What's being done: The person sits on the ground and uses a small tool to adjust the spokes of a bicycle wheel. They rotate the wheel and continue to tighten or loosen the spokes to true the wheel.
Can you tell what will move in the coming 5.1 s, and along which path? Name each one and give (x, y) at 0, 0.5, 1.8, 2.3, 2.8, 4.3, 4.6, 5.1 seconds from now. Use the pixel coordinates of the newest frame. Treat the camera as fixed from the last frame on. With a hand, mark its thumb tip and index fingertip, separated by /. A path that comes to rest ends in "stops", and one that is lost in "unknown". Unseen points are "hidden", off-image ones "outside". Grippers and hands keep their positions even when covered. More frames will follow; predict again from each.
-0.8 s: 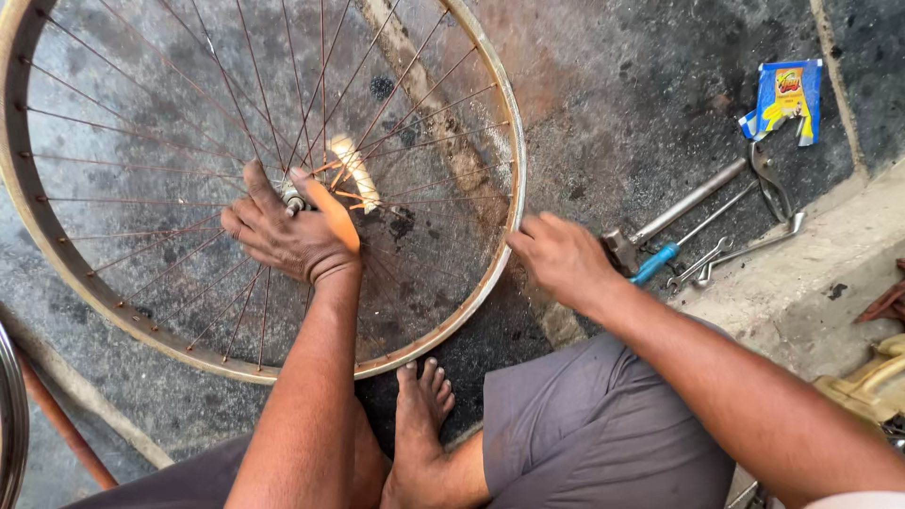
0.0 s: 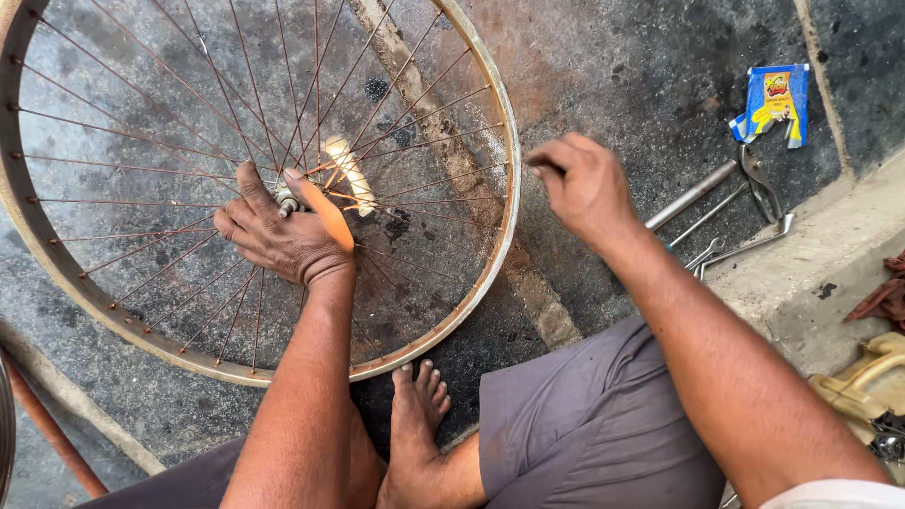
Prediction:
rusty spoked bicycle wheel: (262, 153) (256, 158) (256, 160) (255, 160) (257, 161) (260, 155) (261, 163) (248, 168)
small dark piece of sandpaper: (537, 170) hidden hidden hidden (523, 172) (506, 224) (515, 186) hidden
right hand: (533, 175)/(529, 165) (519, 205)/(510, 199) (519, 223)/(512, 211) (529, 231)/(537, 236) (519, 175)/(523, 175) (505, 237)/(505, 229) (518, 205)/(521, 200) (488, 272)/(489, 269)

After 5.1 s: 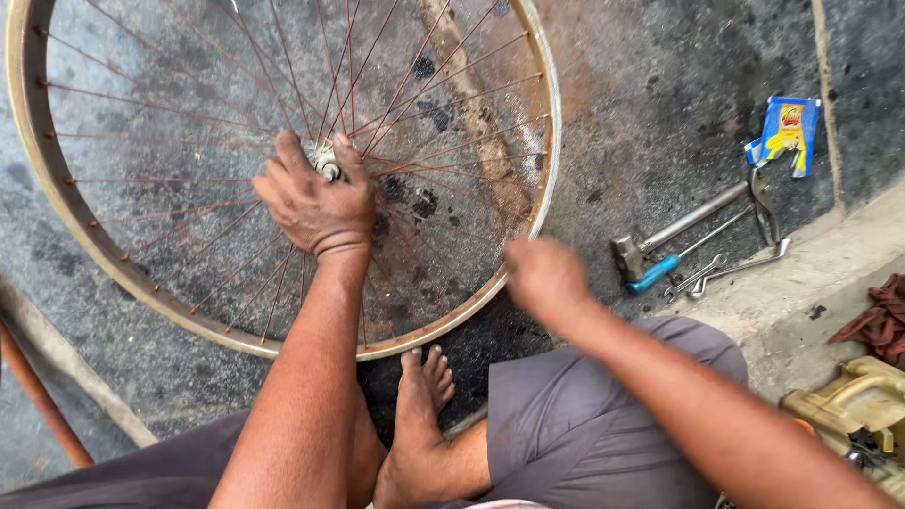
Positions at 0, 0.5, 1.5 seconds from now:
right hand: (513, 264)/(514, 261) (503, 284)/(502, 281) (578, 182)/(580, 177)

